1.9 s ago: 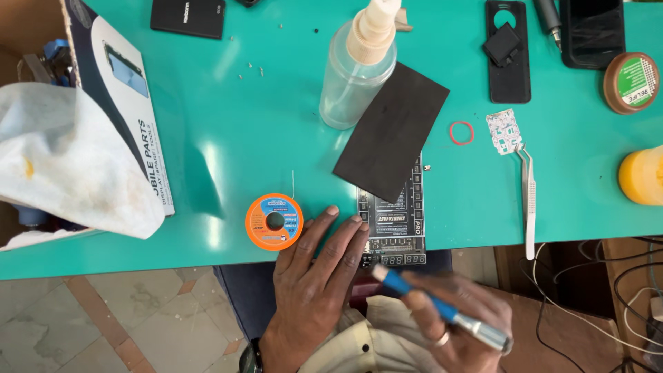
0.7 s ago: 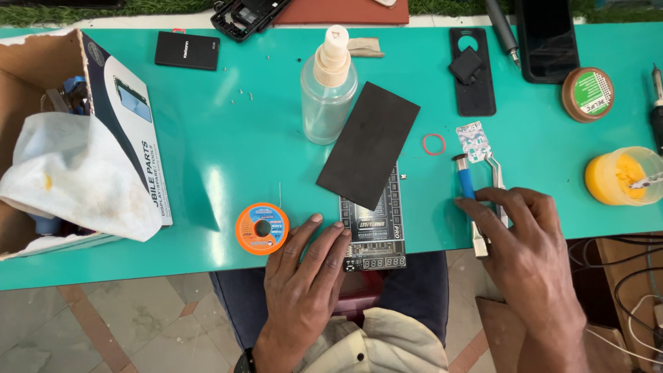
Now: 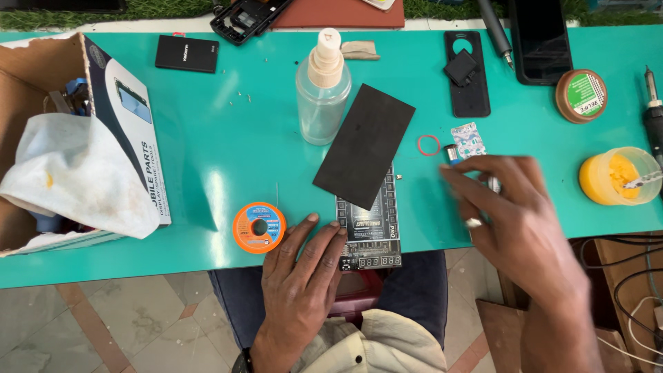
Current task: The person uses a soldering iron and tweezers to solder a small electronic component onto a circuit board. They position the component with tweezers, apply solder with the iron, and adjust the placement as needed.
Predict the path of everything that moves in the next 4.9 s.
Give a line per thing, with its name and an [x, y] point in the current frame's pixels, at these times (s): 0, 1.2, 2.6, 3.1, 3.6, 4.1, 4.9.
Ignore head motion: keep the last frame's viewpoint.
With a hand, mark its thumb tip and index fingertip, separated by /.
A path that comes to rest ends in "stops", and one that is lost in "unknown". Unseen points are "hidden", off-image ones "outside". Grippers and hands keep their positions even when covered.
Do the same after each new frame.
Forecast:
tiny metal connector component: [399, 177] [416, 326] [388, 325] [384, 328] [383, 331] [382, 334] [375, 323]
left hand: [338, 256]/[341, 231] [406, 337]/[405, 320] [381, 336]/[376, 319] [375, 336]/[373, 320] [375, 334]/[373, 320] [377, 344]/[377, 329] [368, 336]/[369, 322]
right hand: [467, 209]/[441, 169] [426, 335]/[421, 318] [394, 326]/[388, 315] [393, 325]/[383, 316] [390, 326]/[383, 316] [389, 336]/[389, 324] [383, 327]/[399, 298]

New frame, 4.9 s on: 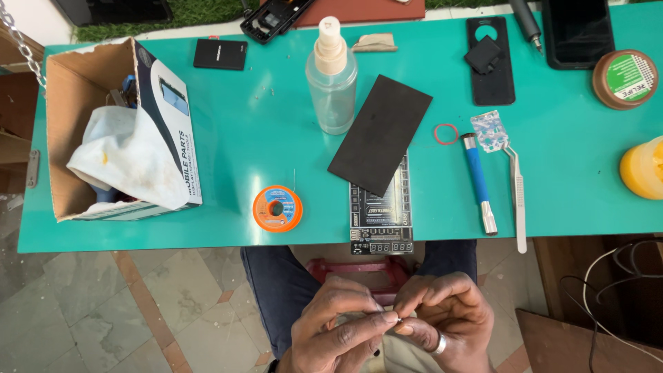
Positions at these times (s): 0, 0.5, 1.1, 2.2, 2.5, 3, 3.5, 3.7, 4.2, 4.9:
tiny metal connector component: [399, 319] [382, 311] [385, 310] [387, 290] [386, 272] [382, 270] stops
left hand: [392, 333]/[393, 318] [380, 328]/[376, 310] [381, 327]/[379, 312] [384, 302]/[374, 277] [372, 284]/[359, 257] [379, 284]/[371, 257] [379, 282]/[369, 256] [378, 284]/[367, 257] [372, 287]/[363, 261] [374, 285]/[371, 263]
right hand: [409, 326]/[426, 297] [391, 325]/[399, 307] [394, 321]/[400, 307] [395, 301]/[407, 285] [391, 288]/[400, 270] [392, 292]/[399, 268] [394, 290]/[401, 269] [394, 288]/[400, 265] [384, 290]/[387, 266] [398, 289]/[394, 271]

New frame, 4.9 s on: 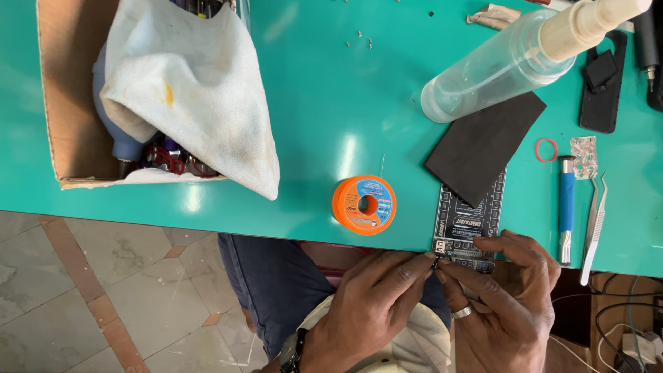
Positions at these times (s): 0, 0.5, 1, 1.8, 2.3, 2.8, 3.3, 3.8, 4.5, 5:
curved metal tweezers: [595, 228] [595, 228] [595, 228] [595, 228] [582, 220] outside outside [652, 285] [603, 292] [541, 329]
tiny metal connector component: [436, 263] [439, 262] [427, 241] [409, 207] hidden hidden hidden hidden hidden [453, 300]
left hand: [423, 277]/[430, 254] [424, 278]/[434, 258] [419, 275]/[423, 255] [400, 265]/[400, 250] [382, 237]/[402, 208] [382, 224]/[401, 207] [381, 228]/[403, 201] [387, 229]/[395, 203] [403, 229]/[402, 216] [437, 298]/[448, 289]
right hand: [439, 281]/[445, 264] [438, 283]/[448, 259] [446, 261]/[461, 236] [592, 259]/[619, 253] [557, 282]/[585, 256] outside outside outside [601, 303]/[595, 285] [533, 339]/[532, 327]

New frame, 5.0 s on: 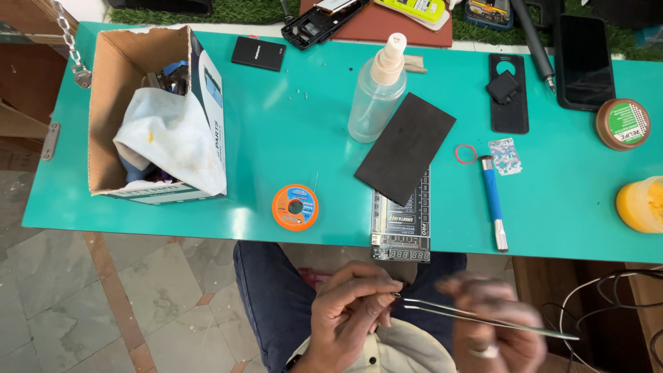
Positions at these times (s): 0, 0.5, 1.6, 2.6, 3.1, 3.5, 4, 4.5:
curved metal tweezers: [487, 320] [475, 317] [460, 330] [456, 329] [454, 327] [441, 315] [405, 277] [406, 281]
left hand: [386, 296]/[394, 285] [401, 305]/[407, 297] [404, 310]/[410, 305] [405, 311]/[410, 304] [406, 311]/[412, 304] [395, 304]/[401, 296] [362, 275]/[369, 266] [363, 279]/[370, 270]
right hand: [473, 326]/[473, 316] [484, 324]/[491, 314] [467, 334]/[476, 326] [462, 338]/[472, 328] [461, 334]/[470, 326] [448, 325]/[459, 312] [411, 287]/[423, 275] [414, 291]/[424, 277]

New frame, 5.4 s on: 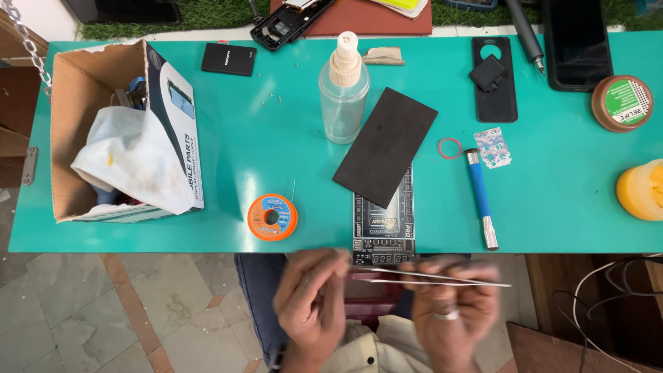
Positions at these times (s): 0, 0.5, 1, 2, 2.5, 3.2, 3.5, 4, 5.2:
curved metal tweezers: [437, 279] [571, 226] [543, 183] stops
tiny metal connector component: hidden hidden [309, 244] [325, 221] stops
black hot air gun with metal nozzle: hidden hidden hidden hidden hidden [538, 358] [390, 317] [364, 279] [368, 268]
left hand: [339, 264]/[336, 251] [322, 255]/[325, 231] [312, 239]/[309, 227] [296, 240]/[297, 227] [306, 229]/[305, 215] [306, 294]/[295, 282] [400, 331]/[374, 281] [384, 281]/[372, 267] [380, 276]/[365, 254]
right hand: [450, 286]/[456, 275] [546, 222]/[568, 226] [571, 223]/[592, 196] outside unknown

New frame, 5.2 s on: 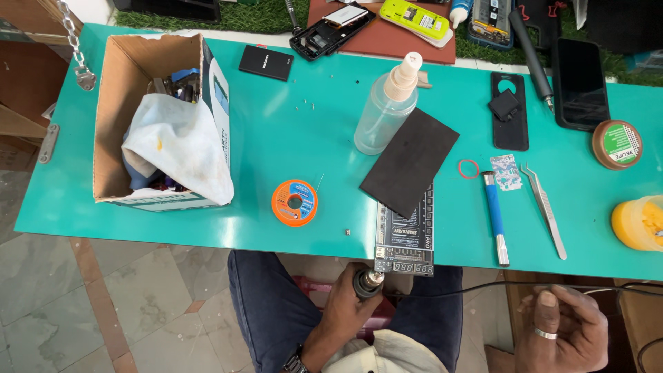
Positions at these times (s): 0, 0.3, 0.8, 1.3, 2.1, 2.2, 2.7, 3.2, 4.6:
curved metal tweezers: [546, 211] [546, 211] [546, 211] [546, 211] [544, 209] [545, 212] [624, 256] [619, 301] [422, 311]
right hand: [547, 294]/[552, 301] [546, 297]/[551, 303] [552, 296]/[557, 300] [557, 292]/[565, 295] [562, 248]/[569, 244] [561, 248]/[571, 250] [657, 290]/[638, 279] [645, 342]/[635, 330] [417, 309]/[434, 311]

